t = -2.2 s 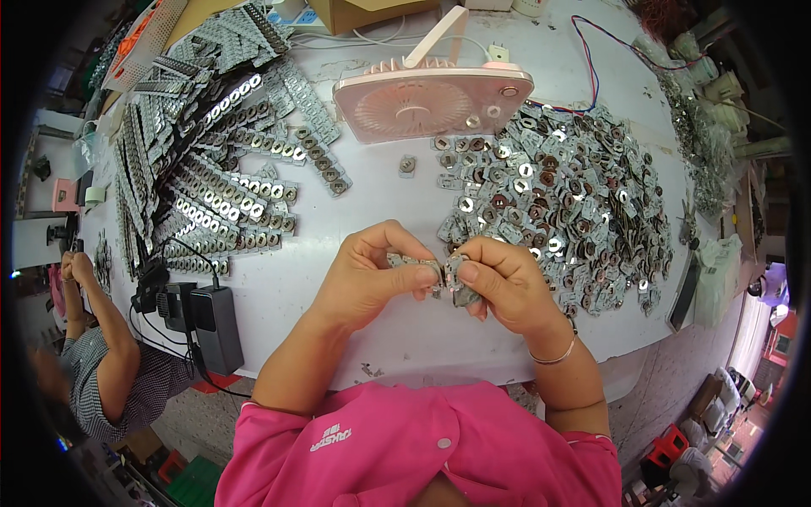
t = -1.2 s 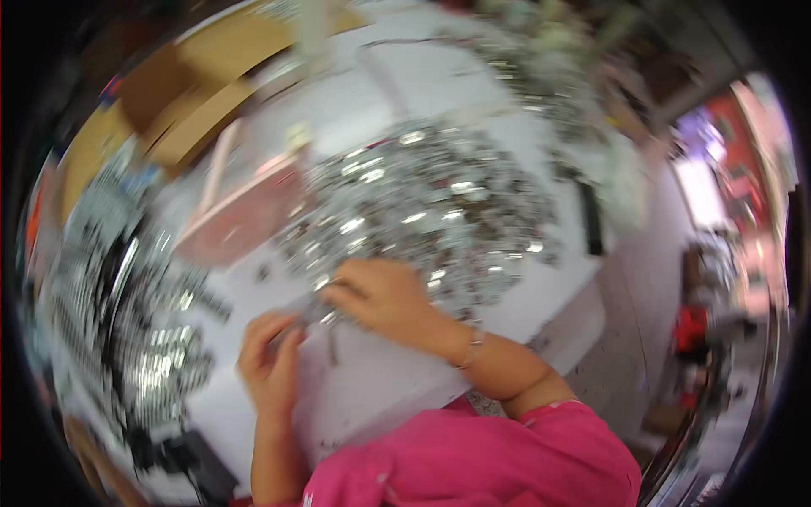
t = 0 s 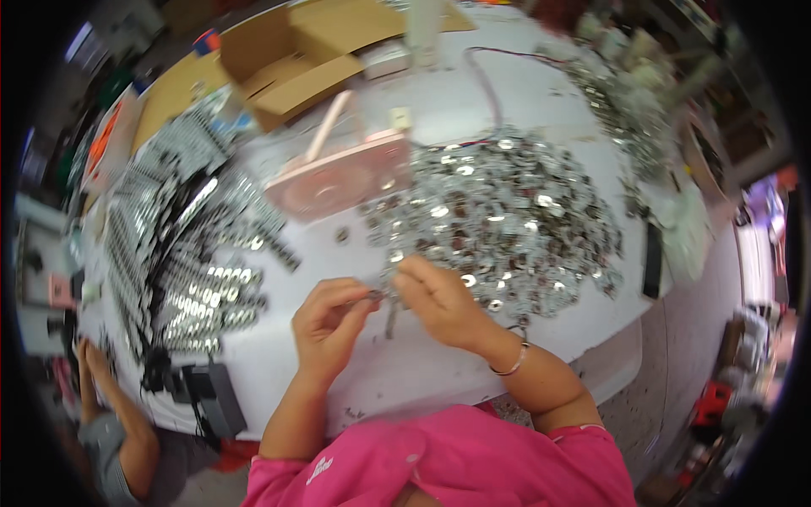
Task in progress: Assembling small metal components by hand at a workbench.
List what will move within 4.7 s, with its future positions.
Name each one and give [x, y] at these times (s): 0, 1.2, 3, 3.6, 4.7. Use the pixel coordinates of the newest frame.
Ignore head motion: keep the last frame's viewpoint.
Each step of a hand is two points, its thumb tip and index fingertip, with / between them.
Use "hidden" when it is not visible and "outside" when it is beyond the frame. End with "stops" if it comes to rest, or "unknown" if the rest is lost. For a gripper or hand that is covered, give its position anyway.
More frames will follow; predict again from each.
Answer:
short strip of small circuit boards: [378, 293] [386, 301] [393, 301] [391, 283] hidden
small gray handheld tester: hidden [415, 319] [419, 323] [413, 312] [586, 476]
left hand: [367, 304]/[365, 287] [380, 309]/[380, 300] [383, 309]/[390, 289] [388, 307]/[378, 285] [276, 262]/[280, 241]
right hand: [396, 280]/[402, 286] [400, 301]/[400, 304] [396, 299]/[395, 310] [398, 283]/[393, 293] [612, 501]/[626, 502]

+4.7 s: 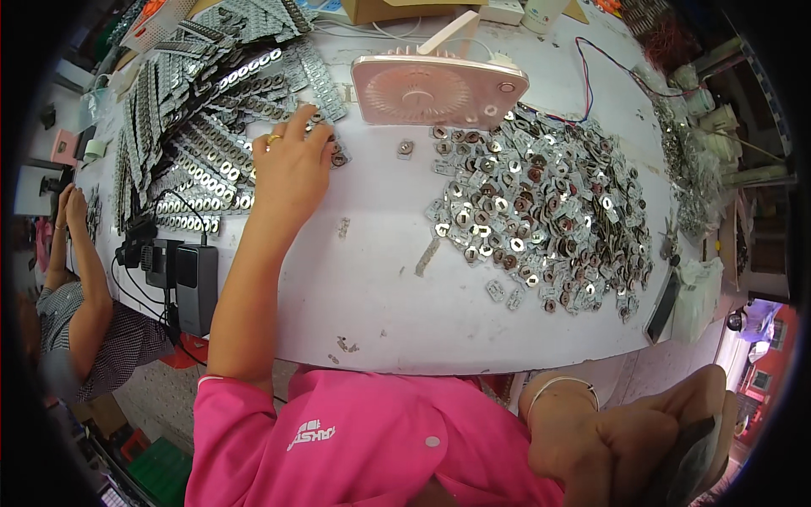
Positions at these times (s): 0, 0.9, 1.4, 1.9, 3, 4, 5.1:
circuit board strip with round metal discs: [324, 136] [376, 163] [426, 178] [457, 210] [415, 217] [396, 238] [424, 219]
small gray handheld tester: [691, 454] [479, 240] [512, 235] [538, 297] [493, 252] hidden [459, 247]
left hand: [317, 150]/[330, 129] [364, 191]/[381, 160] [413, 198]/[437, 167] [437, 223]/[467, 194] [419, 232]/[428, 213] [401, 249]/[403, 242] [423, 229]/[423, 215]
right hand: [720, 467]/[716, 476] [526, 274]/[491, 270] [509, 240]/[499, 248] [541, 311]/[535, 316] [497, 237]/[493, 245] [448, 245]/[451, 251] [457, 221]/[455, 232]

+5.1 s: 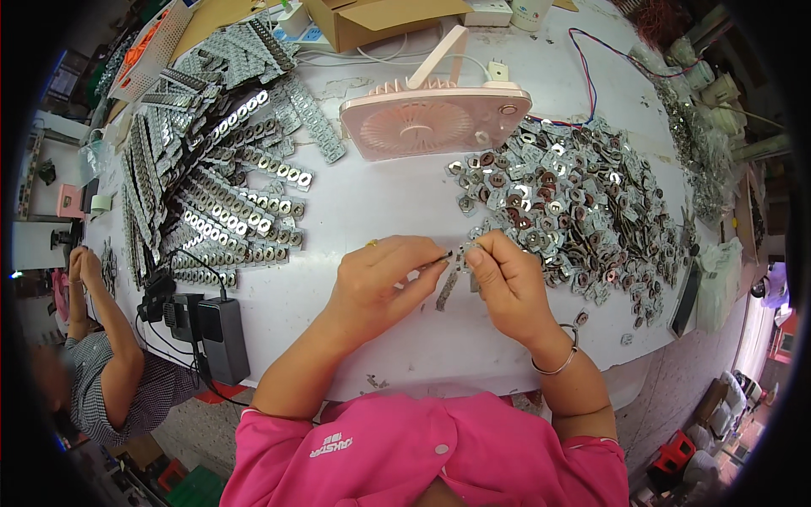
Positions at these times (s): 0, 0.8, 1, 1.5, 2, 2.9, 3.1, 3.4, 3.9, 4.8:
circuit board strip with round metal discs: [437, 260] [420, 269] [421, 267] [415, 264] [439, 260] [422, 257] [425, 258] [426, 252] [455, 251] [435, 250]
small gray handheld tester: [475, 280] [492, 297] [493, 295] [476, 276] [475, 278] [485, 293] [468, 290] [481, 268] [473, 274] [483, 284]
left hand: [437, 267]/[436, 255] [438, 279]/[436, 266] [435, 275]/[432, 261] [436, 267]/[441, 253] [441, 269]/[448, 253] [434, 261]/[431, 251] [432, 263]/[430, 255] [440, 260]/[441, 241] [440, 263]/[447, 247] [432, 253]/[428, 238]
right hand: [470, 255]/[470, 264] [472, 270]/[465, 269] [471, 271]/[466, 275] [474, 248]/[464, 260] [471, 250]/[467, 263] [464, 271]/[461, 272] [465, 261]/[452, 267] [480, 239]/[467, 248] [473, 246]/[467, 258] [472, 258]/[464, 257]

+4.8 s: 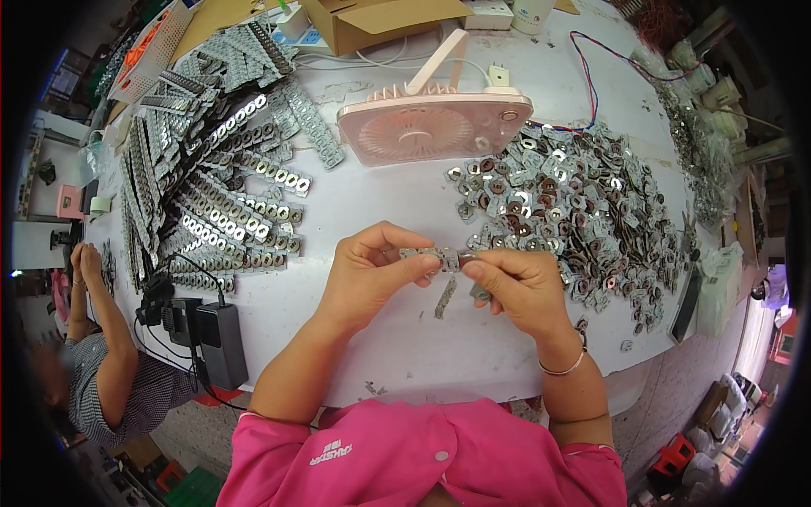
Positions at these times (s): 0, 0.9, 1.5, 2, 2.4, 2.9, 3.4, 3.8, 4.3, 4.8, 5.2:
circuit board strip with round metal discs: [433, 257] [456, 261] [456, 258] [445, 273] [458, 255] [463, 260] [453, 275] [457, 269] hidden hidden hidden
long gray circuit board strip: [313, 125] [313, 125] [313, 125] [313, 125] [313, 125] [313, 125] [313, 125] [313, 125] [313, 125] [312, 169] [421, 290]
small gray handheld tester: [482, 292] [476, 287] [474, 279] [476, 299] [474, 285] [477, 285] [480, 306] [475, 299] [544, 250] [546, 248] [496, 272]
left hand: [430, 260]/[427, 245] [437, 270]/[447, 258] [437, 274]/[445, 255] [438, 277]/[440, 265] [436, 267]/[447, 249] [443, 271]/[453, 258] [441, 285]/[450, 266] [443, 275]/[452, 255] [397, 231]/[411, 220] [309, 178]/[326, 167] [390, 288]/[438, 271]
right hand: [471, 265]/[463, 264] [473, 257]/[470, 270] [473, 251]/[470, 264] [466, 278]/[462, 283] [473, 256]/[464, 265] [472, 255]/[471, 269] [460, 280]/[454, 284] [463, 265]/[454, 278] [538, 237]/[545, 243] [536, 238]/[539, 246] [503, 255]/[493, 263]

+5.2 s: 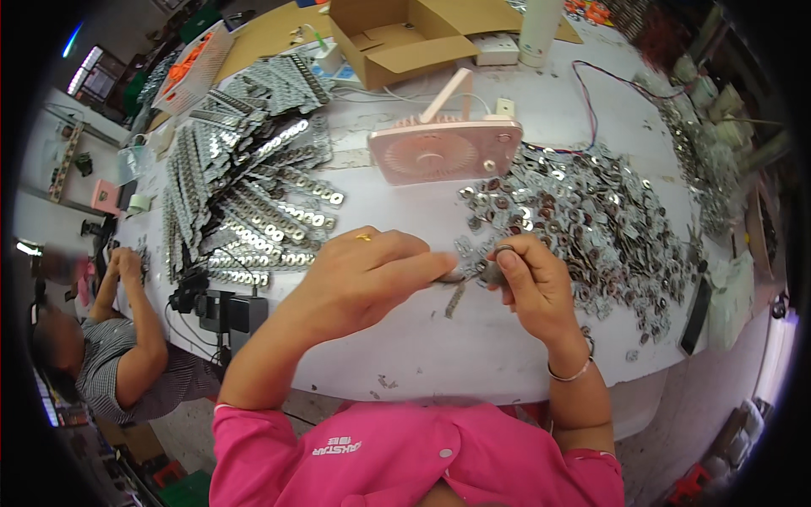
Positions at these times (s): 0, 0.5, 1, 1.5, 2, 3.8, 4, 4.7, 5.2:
long gray circuit board strip: [424, 275] [384, 279] [377, 286] [388, 273] [387, 271] [392, 276] [392, 275] [399, 284] [392, 272]
small gray handheld tester: [494, 273] [478, 294] [469, 309] [481, 289] [484, 273] [479, 285] [494, 267] [474, 304] [471, 288]
left hand: [402, 280]/[440, 261] [432, 284]/[436, 278] [440, 297]/[439, 293] [446, 271]/[447, 256] [427, 277]/[449, 248] [444, 276]/[453, 260] [437, 276]/[451, 252] [445, 292]/[445, 290] [440, 278]/[443, 266]
right hand: [500, 257]/[492, 265] [476, 280]/[474, 284] [463, 284]/[461, 297] [476, 267]/[476, 275] [484, 264]/[491, 264] [477, 266]/[480, 271] [483, 262]/[488, 263] [470, 277]/[465, 291] [471, 266]/[471, 278]

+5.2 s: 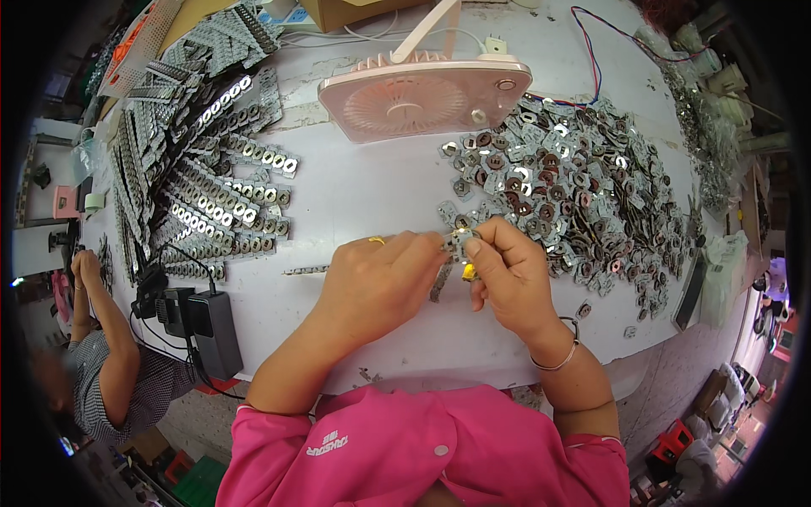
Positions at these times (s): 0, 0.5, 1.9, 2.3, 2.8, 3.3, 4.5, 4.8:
long gray circuit board strip: [371, 259] [399, 255] [374, 273] [379, 266] [385, 258] [387, 266] [394, 250] [391, 265]
small gray handheld tester: [469, 270] hidden [462, 285] [477, 280] [474, 265] [477, 267] [496, 240] [474, 279]
left hand: [430, 258]/[434, 243] [403, 248]/[433, 220] [420, 276]/[418, 270] [436, 277]/[437, 267] [434, 256]/[443, 239] [430, 268]/[427, 250] [429, 253]/[443, 229] [427, 267]/[428, 246]
right hand: [469, 243]/[469, 257] [470, 232]/[475, 226] [466, 272]/[457, 268] [471, 255]/[466, 258] [476, 240]/[468, 249] [474, 258]/[469, 249] [479, 233]/[484, 238] [464, 261]/[462, 256]

